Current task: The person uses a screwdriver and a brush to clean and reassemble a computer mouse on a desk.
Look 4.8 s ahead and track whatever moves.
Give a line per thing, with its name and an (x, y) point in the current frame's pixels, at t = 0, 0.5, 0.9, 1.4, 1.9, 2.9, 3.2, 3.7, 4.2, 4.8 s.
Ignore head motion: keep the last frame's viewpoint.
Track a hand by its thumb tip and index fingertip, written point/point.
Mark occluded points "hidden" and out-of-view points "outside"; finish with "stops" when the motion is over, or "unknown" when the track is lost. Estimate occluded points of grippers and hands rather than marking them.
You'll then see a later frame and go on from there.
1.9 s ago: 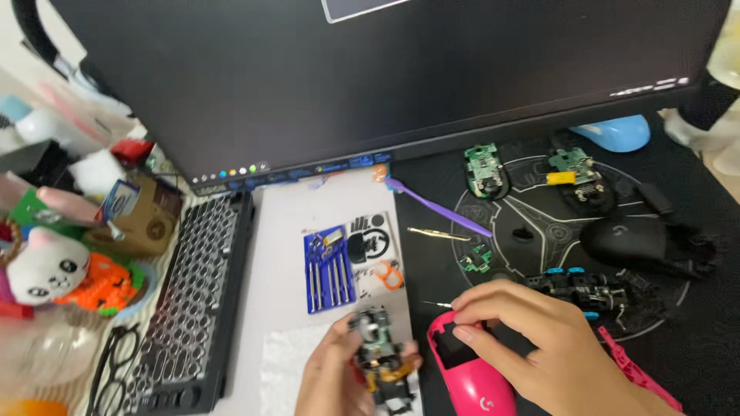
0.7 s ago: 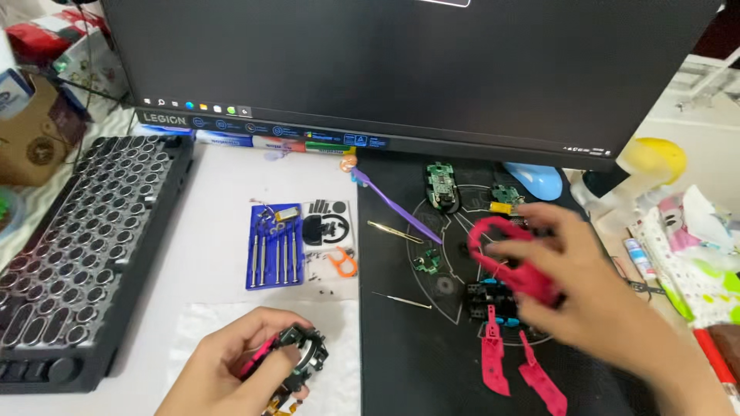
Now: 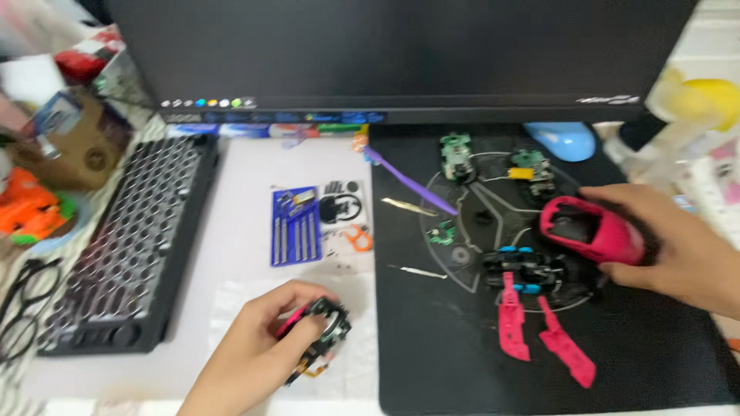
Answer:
black mouse inner assembly with circuit board: (316, 335) (330, 323) (330, 324) (366, 333) (356, 315) (343, 326) (345, 328) (344, 330) (342, 330) (350, 338)
pink mouse shell: (592, 231) (568, 229) (568, 229) (568, 229) (568, 229) hidden hidden hidden hidden hidden
small silver screwdriver: (419, 272) (416, 272) (400, 261) (410, 253) (419, 246) (360, 262) (356, 274) (358, 277) (361, 281) (370, 284)
white and black scroll wheel: (333, 324) (349, 329) (349, 294) (390, 289) (403, 271) stops
left hand: (320, 317)/(337, 307) (333, 328)/(356, 316) (330, 296)/(344, 276) (358, 316)/(364, 287) (336, 326)/(337, 288) (330, 324)/(343, 291) (331, 329)/(342, 296) (332, 329)/(345, 295) (332, 327)/(342, 293) (342, 333)/(353, 304)
right hand: (607, 272)/(588, 193) (426, 287)/(429, 273) (411, 278)/(397, 247) (391, 302)/(382, 280) (427, 266)/(408, 234) (351, 269)/(349, 253) (339, 280)/(343, 277) (340, 281)/(345, 278) (344, 276)/(351, 278) (367, 282)/(360, 290)

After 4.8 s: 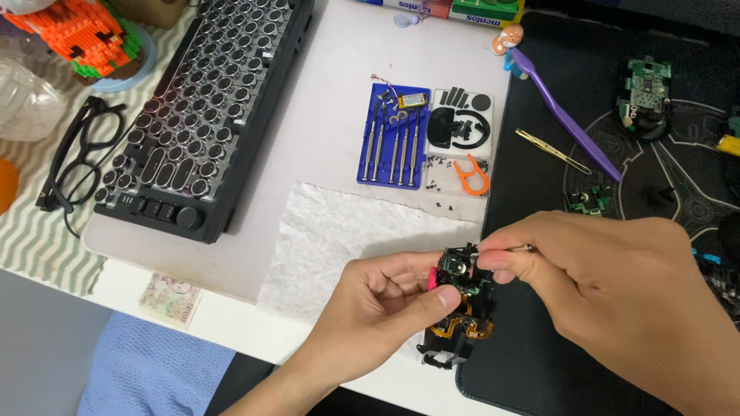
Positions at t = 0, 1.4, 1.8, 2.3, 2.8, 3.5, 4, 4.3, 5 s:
small silver screwdriver: (512, 248) (502, 272) (483, 270) (480, 275) (481, 277) (482, 277) (481, 277) (484, 275) (491, 272)
right hand: (510, 245)/(491, 249) (493, 273)/(501, 275) (494, 273)/(498, 271) (508, 283)/(496, 283) (504, 289)/(492, 272) (503, 295)/(515, 289) (497, 295)/(557, 319) (531, 283)/(517, 305) (552, 270)/(486, 273)

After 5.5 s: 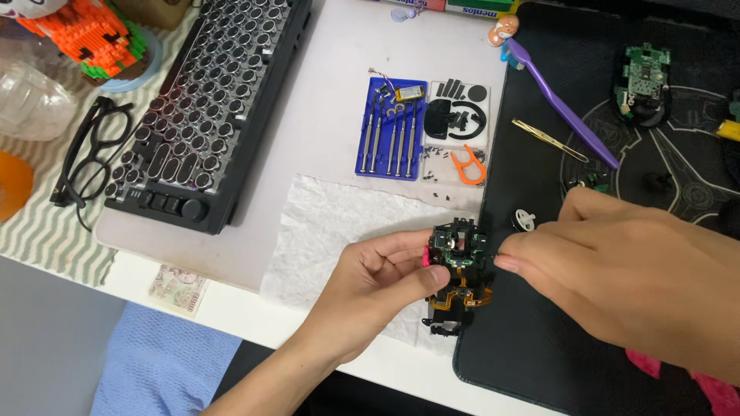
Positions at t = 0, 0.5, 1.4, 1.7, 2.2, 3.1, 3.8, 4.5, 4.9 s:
black mouse inner assembly with circuit board: (456, 276) (456, 278) (451, 282) (448, 290) (446, 288) (444, 289) (448, 294) (438, 285) (449, 306)
small silver screwdriver: (493, 257) (492, 255) hidden hidden hidden hidden hidden (473, 268) hidden
left hand: (445, 274)/(457, 232) (446, 276)/(456, 235) (443, 275)/(455, 236) (440, 280)/(456, 247) (439, 275)/(455, 239) (438, 276)/(453, 242) (440, 280)/(458, 245) (443, 309)/(417, 256) (452, 330)/(437, 266)
right hand: (518, 271)/(549, 273) (507, 281)/(549, 274) (543, 261)/(515, 282) (521, 284)/(529, 303) (543, 250)/(548, 296) (530, 256)/(570, 283) (509, 272)/(555, 293) (479, 274)/(535, 327) (490, 318)/(516, 321)

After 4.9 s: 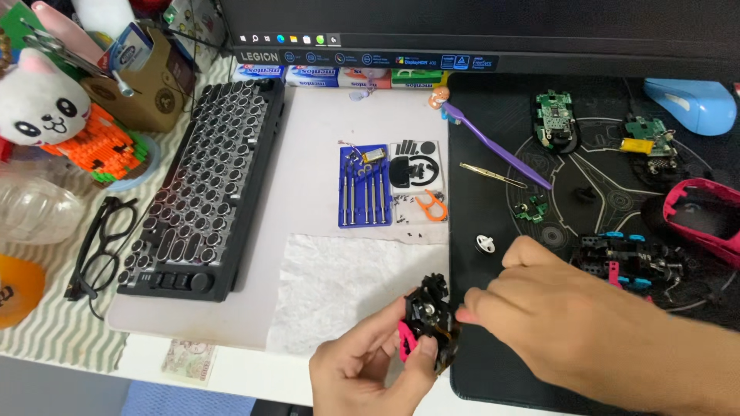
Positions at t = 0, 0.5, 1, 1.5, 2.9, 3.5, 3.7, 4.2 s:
black mouse inner assembly with circuit board: (430, 325) (436, 333) (435, 342) (432, 346) (434, 334) stops
left hand: (437, 345)/(415, 293) (430, 328)/(436, 289) (424, 325)/(435, 295) (418, 327)/(428, 298) (422, 326)/(428, 288) (417, 323)/(428, 287) stops
right hand: (465, 329)/(487, 328) (488, 300)/(504, 309) (514, 300)/(512, 326) (491, 287)/(521, 324) (468, 288)/(495, 283) (492, 260)/(510, 289) (469, 292)/(506, 288) (515, 245)/(524, 274)

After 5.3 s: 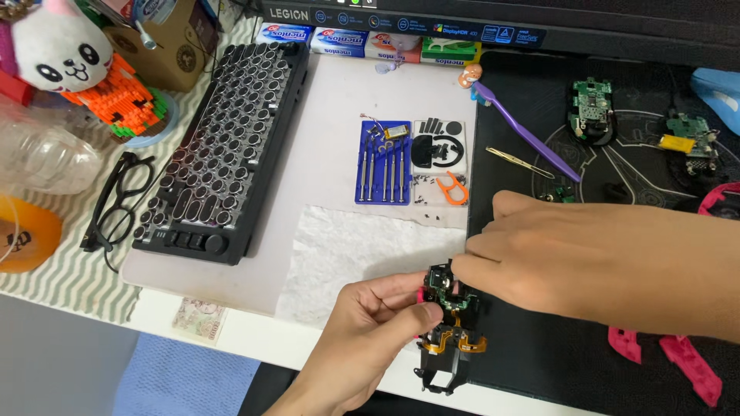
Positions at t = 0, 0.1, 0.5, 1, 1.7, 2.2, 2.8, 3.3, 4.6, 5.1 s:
black mouse inner assembly with circuit board: (449, 325) (449, 324) (448, 319) (448, 317) (449, 316) (434, 300) (426, 289) (430, 290) (439, 278) (433, 274)
left hand: (440, 308)/(450, 273) (439, 308)/(449, 271) (437, 305)/(450, 270) (435, 303)/(448, 268) (435, 301)/(447, 269) (417, 283)/(409, 233) (421, 280)/(413, 248) (418, 273)/(418, 243) (433, 282)/(421, 245) (430, 284)/(411, 254)
right hand: (532, 265)/(538, 302) (545, 264)/(537, 301) (545, 253)/(524, 284) (573, 241)/(528, 275) (567, 250)/(514, 268) (508, 226)/(503, 216) (474, 226)/(473, 225) (463, 228)/(462, 225) (447, 257)/(453, 256) (449, 255)/(447, 272)

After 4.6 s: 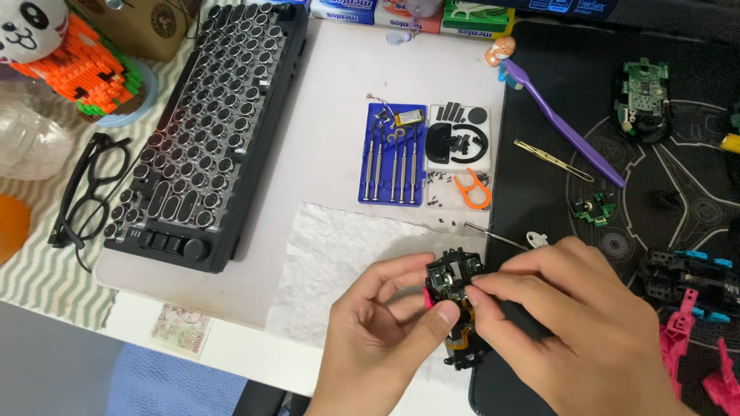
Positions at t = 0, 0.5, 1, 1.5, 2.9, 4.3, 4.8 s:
black mouse inner assembly with circuit board: (458, 304) (453, 304) (452, 302) (448, 301) (438, 307) (452, 326) (480, 330)
small silver screwdriver: (499, 237) (499, 237) (499, 237) (499, 237) (502, 250) (496, 265) (506, 270)
left hand: (452, 309)/(437, 261) (448, 314)/(426, 275) (445, 307)/(419, 270) (427, 289)/(414, 245) (416, 284)/(414, 251) (433, 301)/(435, 267) (465, 311)/(466, 279)
right hand: (470, 283)/(479, 284) (474, 283)/(472, 305) (472, 291)/(466, 300) (590, 181)/(582, 170) (510, 259)/(514, 261) (489, 265)/(498, 267) (504, 270)/(507, 273)

